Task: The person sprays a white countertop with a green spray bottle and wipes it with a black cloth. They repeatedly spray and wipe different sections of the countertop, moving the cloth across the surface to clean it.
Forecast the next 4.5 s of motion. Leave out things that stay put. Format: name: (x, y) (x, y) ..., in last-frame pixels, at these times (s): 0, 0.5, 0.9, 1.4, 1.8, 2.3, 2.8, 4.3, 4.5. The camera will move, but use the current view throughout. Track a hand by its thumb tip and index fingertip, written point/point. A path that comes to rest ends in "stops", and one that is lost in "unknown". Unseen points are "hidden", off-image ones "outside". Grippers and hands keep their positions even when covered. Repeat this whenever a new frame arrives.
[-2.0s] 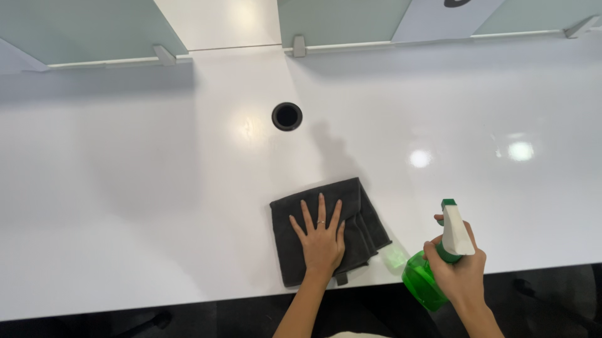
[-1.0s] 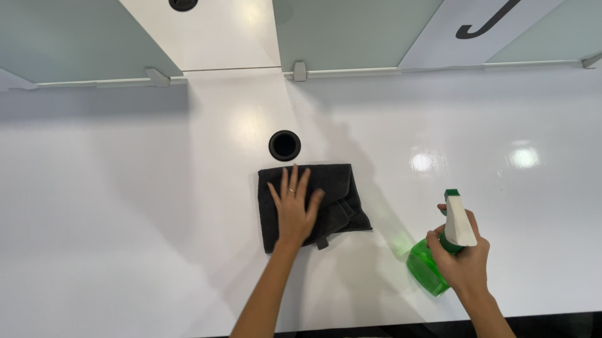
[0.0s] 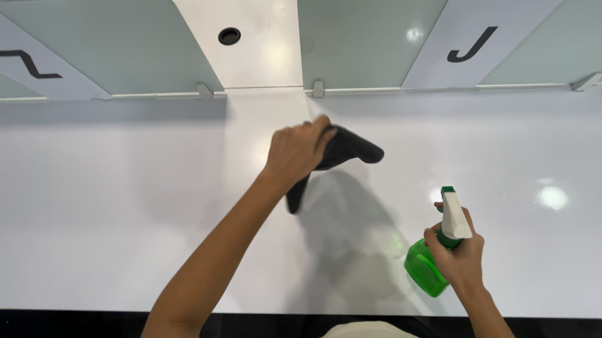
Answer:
black cloth: (329, 155) (324, 146) (310, 137) (305, 147) (300, 146) (304, 143) (298, 148) (286, 140) (289, 147)
green spray bottle: (438, 246) (440, 243) (435, 242) (431, 230) (432, 229) (431, 231) (434, 236) (428, 237) (429, 238)
left hand: (333, 130)/(320, 130) (323, 94)/(312, 89) (313, 137)/(301, 116) (346, 179)/(333, 152) (341, 161)/(335, 157) (311, 189)/(309, 157) (282, 185)/(287, 160) (318, 138)/(285, 107) (317, 144)/(285, 117)
right hand: (428, 232)/(438, 204) (429, 228)/(440, 201) (425, 227)/(434, 201) (421, 218)/(432, 195) (422, 217)/(434, 194) (421, 219)/(434, 195) (425, 223)/(438, 199) (414, 223)/(426, 198) (417, 223)/(428, 198)

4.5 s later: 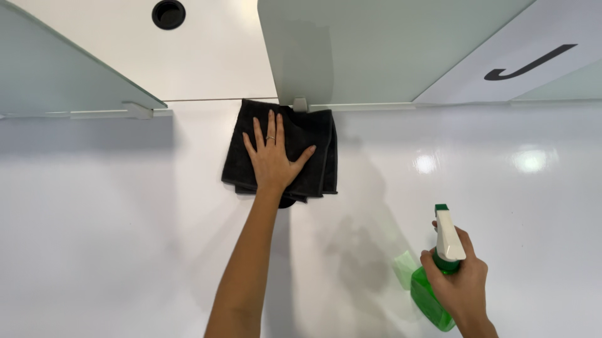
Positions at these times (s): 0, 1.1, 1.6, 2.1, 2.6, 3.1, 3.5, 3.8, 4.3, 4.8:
black cloth: (281, 150) (295, 236) (305, 253) (291, 210) (292, 206) (293, 210) (295, 209) (296, 213) (292, 208) (293, 205)
green spray bottle: (440, 272) (445, 296) (446, 296) (454, 294) (455, 275) stops
left hand: (314, 148)/(277, 115) (312, 231)/(292, 207) (317, 235)/(299, 214) (307, 188)/(286, 166) (317, 212)/(293, 180) (302, 247)/(308, 224) (303, 217)/(301, 211) (308, 208)/(305, 201) (272, 236)/(260, 230) (258, 233)/(250, 231)
right hand: (427, 253)/(441, 225) (431, 278)/(442, 247) (434, 280)/(448, 249) (443, 279)/(460, 252) (444, 261)/(465, 239) (442, 261)/(464, 239) (446, 261)/(468, 238) (445, 261)/(467, 237) (451, 260)/(474, 239) (445, 260)/(467, 238)

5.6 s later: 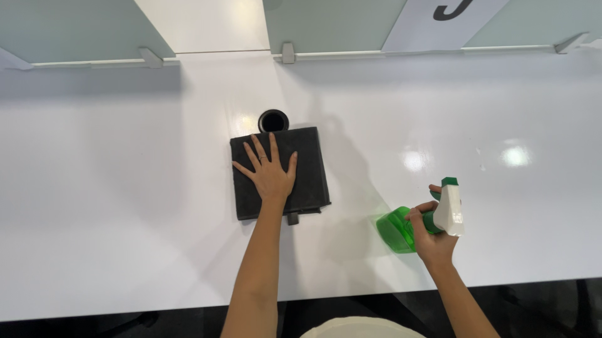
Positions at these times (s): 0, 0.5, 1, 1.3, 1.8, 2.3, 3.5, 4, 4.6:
black cloth: (279, 175) (283, 170) (277, 221) (260, 248) (234, 247) (193, 242) stops
green spray bottle: (422, 222) (423, 215) (410, 234) (384, 248) (350, 264) (312, 264) (260, 242) (284, 290) (280, 207)
left hand: (295, 153)/(270, 133) (288, 157)/(272, 138) (298, 200)/(281, 180) (290, 217)/(272, 197) (280, 214)/(261, 194) (248, 214)/(236, 195) (141, 196)/(138, 186) (140, 196)/(135, 186) (135, 200)/(128, 189)
right hand: (414, 211)/(433, 189) (416, 207)/(433, 186) (402, 225)/(416, 202) (373, 240)/(384, 217) (337, 255)/(343, 232) (292, 252)/(302, 229) (240, 229)/(249, 216) (260, 274)/(269, 259) (263, 184)/(270, 177)

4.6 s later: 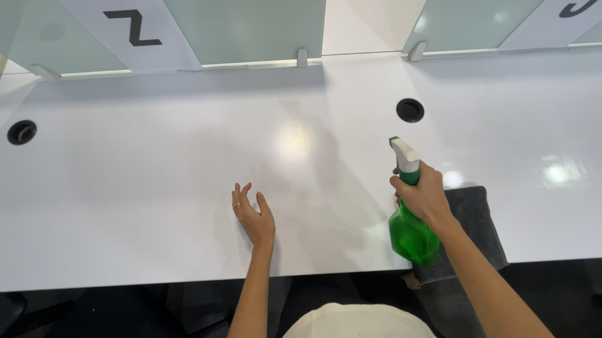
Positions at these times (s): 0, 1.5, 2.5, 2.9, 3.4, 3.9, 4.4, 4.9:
black cloth: (461, 233) (461, 233) (390, 187) (390, 185) (374, 183) (348, 180) (333, 183) (337, 183)
green spray bottle: (411, 202) (425, 255) (459, 252) (455, 247) (455, 243) (434, 233) (439, 227) (432, 222)
left hand: (259, 194)/(251, 185) (280, 189)/(272, 181) (410, 215)/(397, 186) (409, 211)/(399, 184) (391, 213)/(384, 187) (351, 207)/(364, 186) (352, 208)/(362, 186) (375, 212)/(368, 187)
right hand: (394, 179)/(397, 174) (400, 241)/(400, 218) (451, 239)/(461, 216) (448, 233)/(458, 210) (446, 229)/(455, 205) (424, 221)/(430, 196) (427, 217)/(434, 191) (421, 212)/(428, 188)

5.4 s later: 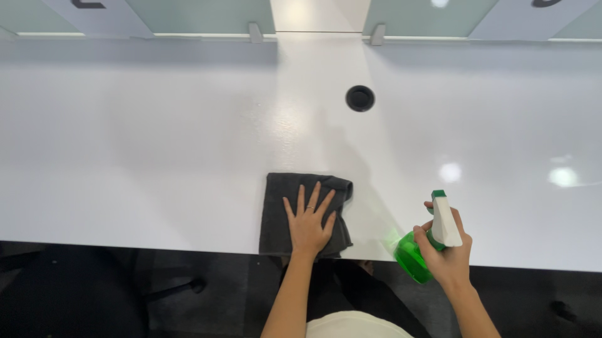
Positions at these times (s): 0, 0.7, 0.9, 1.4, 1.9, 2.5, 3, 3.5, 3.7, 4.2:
black cloth: (305, 215) (286, 220) (298, 230) (331, 203) (341, 149) (311, 151) (321, 220) (314, 213) (319, 205) (329, 203)
green spray bottle: (428, 241) (443, 228) (444, 233) (460, 231) (470, 230) (474, 227) (480, 226) (460, 220) (466, 217) (486, 159)
left hand: (334, 212)/(333, 191) (318, 217)/(314, 195) (329, 229)/(329, 206) (361, 200)/(361, 178) (370, 145)/(365, 123) (332, 145)/(326, 125) (350, 218)/(340, 195) (349, 211)/(339, 186) (355, 203)/(345, 177) (362, 202)/(352, 177)
right hand: (417, 229)/(429, 204) (434, 216)/(450, 196) (436, 221)/(452, 202) (452, 221)/(471, 202) (462, 221)/(481, 204) (468, 219)/(487, 200) (474, 216)/(496, 198) (456, 209)/(477, 192) (463, 205)/(487, 190) (482, 147)/(513, 132)

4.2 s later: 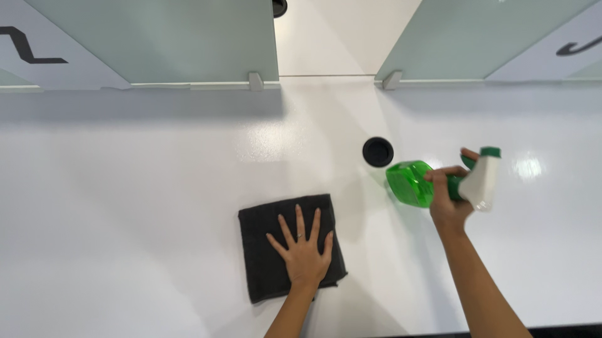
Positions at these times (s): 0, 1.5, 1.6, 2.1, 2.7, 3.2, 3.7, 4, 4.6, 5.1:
black cloth: (291, 247) (305, 117) (305, 114) (305, 106) (292, 195) (294, 155) (285, 113) (285, 118) (320, 238) (320, 248)
green spray bottle: (442, 183) (444, 137) (444, 138) (445, 139) (445, 131) (451, 131) (450, 126) (443, 127) (426, 109) (437, 266)
left hand: (330, 234)/(317, 210) (342, 99)/(326, 76) (342, 95)/(326, 73) (340, 89)/(326, 65) (326, 189)/(309, 165) (330, 144)/(300, 118) (320, 96)/(286, 75) (316, 105)/(288, 84) (353, 238)/(332, 209) (353, 244)/(328, 215)
right hand: (437, 171)/(464, 154) (433, 130)/(459, 105) (435, 131)/(460, 105) (436, 131)/(461, 106) (439, 122)/(462, 95) (446, 123)/(470, 98) (441, 117)/(470, 92) (437, 118)/(463, 94) (422, 95)/(436, 80) (432, 253)/(451, 237)

